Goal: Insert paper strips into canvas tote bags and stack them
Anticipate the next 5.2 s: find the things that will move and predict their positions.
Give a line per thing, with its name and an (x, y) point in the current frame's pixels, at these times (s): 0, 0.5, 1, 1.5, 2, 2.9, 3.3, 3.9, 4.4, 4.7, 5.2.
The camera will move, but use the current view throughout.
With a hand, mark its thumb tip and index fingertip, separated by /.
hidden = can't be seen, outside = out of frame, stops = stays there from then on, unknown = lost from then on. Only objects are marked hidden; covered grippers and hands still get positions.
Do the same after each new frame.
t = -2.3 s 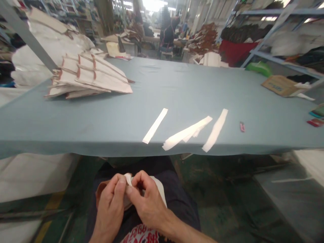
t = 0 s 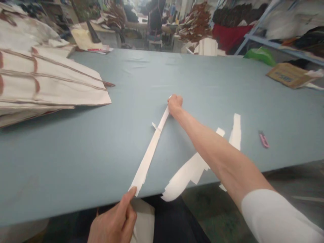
cream canvas bag with brown lining: (142, 221) (137, 234) outside outside outside hidden hidden hidden hidden outside outside
white paper strip: (164, 118) (155, 134) (129, 181) hidden hidden hidden hidden hidden hidden hidden hidden

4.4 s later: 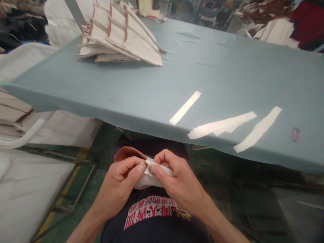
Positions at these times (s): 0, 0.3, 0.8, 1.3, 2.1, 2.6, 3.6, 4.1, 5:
cream canvas bag with brown lining: (143, 172) (144, 171) (145, 170) (152, 167) (140, 180) (141, 179) (159, 197) (159, 190) (155, 189)
white paper strip: (157, 169) (156, 167) (156, 163) (159, 162) (152, 184) (148, 172) (159, 211) (150, 201) (146, 200)
left hand: (146, 164)/(150, 176) (144, 162)/(143, 176) (147, 155)/(145, 167) (153, 162)/(151, 165) (144, 165)/(145, 172) (147, 162)/(141, 168) (157, 175)/(156, 192) (150, 174)/(146, 184) (139, 180)/(141, 186)
right hand: (149, 165)/(155, 172) (149, 163)/(153, 170) (149, 159)/(150, 161) (149, 158)/(155, 162) (134, 170)/(148, 172) (145, 176)/(147, 170) (132, 205)/(128, 162) (141, 186)/(165, 182) (147, 173)/(161, 182)

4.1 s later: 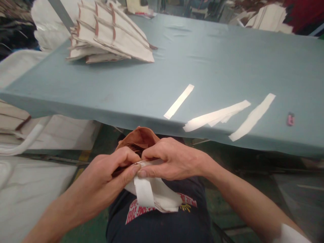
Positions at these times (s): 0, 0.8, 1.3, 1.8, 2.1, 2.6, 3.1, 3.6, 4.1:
cream canvas bag with brown lining: (152, 179) (148, 178) (145, 185) (144, 189) (141, 185) (144, 189) (135, 170) (133, 167) (132, 168)
white paper strip: (144, 189) (140, 189) (139, 196) (152, 215) (145, 203) (146, 203) (142, 173) (138, 166) (142, 171)
left hand: (142, 165)/(140, 175) (133, 171)/(135, 177) (131, 178)/(146, 173) (135, 176)/(133, 194) (135, 177)/(137, 181) (147, 170)/(129, 189) (129, 153)/(116, 174) (128, 151)/(123, 171) (133, 158)/(124, 176)
right hand: (135, 177)/(158, 171) (140, 164)/(155, 172) (136, 163)/(151, 177) (144, 189)/(162, 193) (148, 177)/(154, 187) (146, 169)/(156, 174) (130, 154)/(137, 154) (135, 178)/(142, 172) (148, 174)/(149, 178)

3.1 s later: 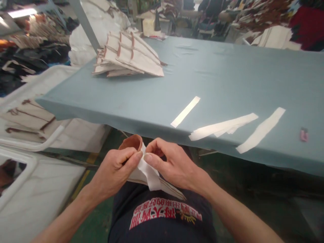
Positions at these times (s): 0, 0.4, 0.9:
white paper strip: (150, 173) (146, 168) (149, 172)
right hand: (141, 155)/(146, 156) (143, 179)/(149, 174) (154, 177)/(155, 180)

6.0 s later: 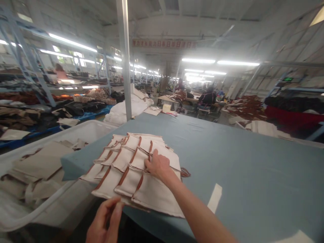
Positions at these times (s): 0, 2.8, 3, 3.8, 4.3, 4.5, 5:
stack of cream canvas bags: (139, 172) (144, 166) stops
left hand: (120, 202)/(119, 200) outside outside outside outside outside outside
right hand: (146, 159)/(153, 155) outside outside outside outside outside outside

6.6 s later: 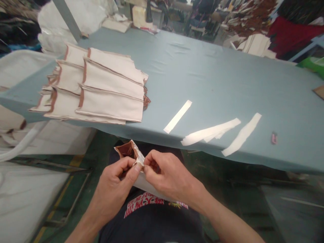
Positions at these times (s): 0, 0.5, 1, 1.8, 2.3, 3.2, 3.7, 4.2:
cream canvas bag with brown lining: (142, 171) (135, 175) (133, 175) (139, 168) (147, 172) (135, 188) (135, 181) (139, 178)
left hand: (142, 165)/(140, 178) (135, 170)/(135, 174) (137, 173)/(139, 179) (140, 166)/(140, 179) (140, 162)/(136, 181) (123, 175)/(127, 182) (126, 167)/(132, 171) (127, 167)/(134, 167)
right hand: (146, 169)/(147, 173) (142, 174)/(144, 178) (141, 182)/(145, 186) (141, 173)/(147, 173) (148, 166)/(148, 161) (127, 161)/(145, 184) (133, 164)/(144, 175) (127, 166)/(146, 170)

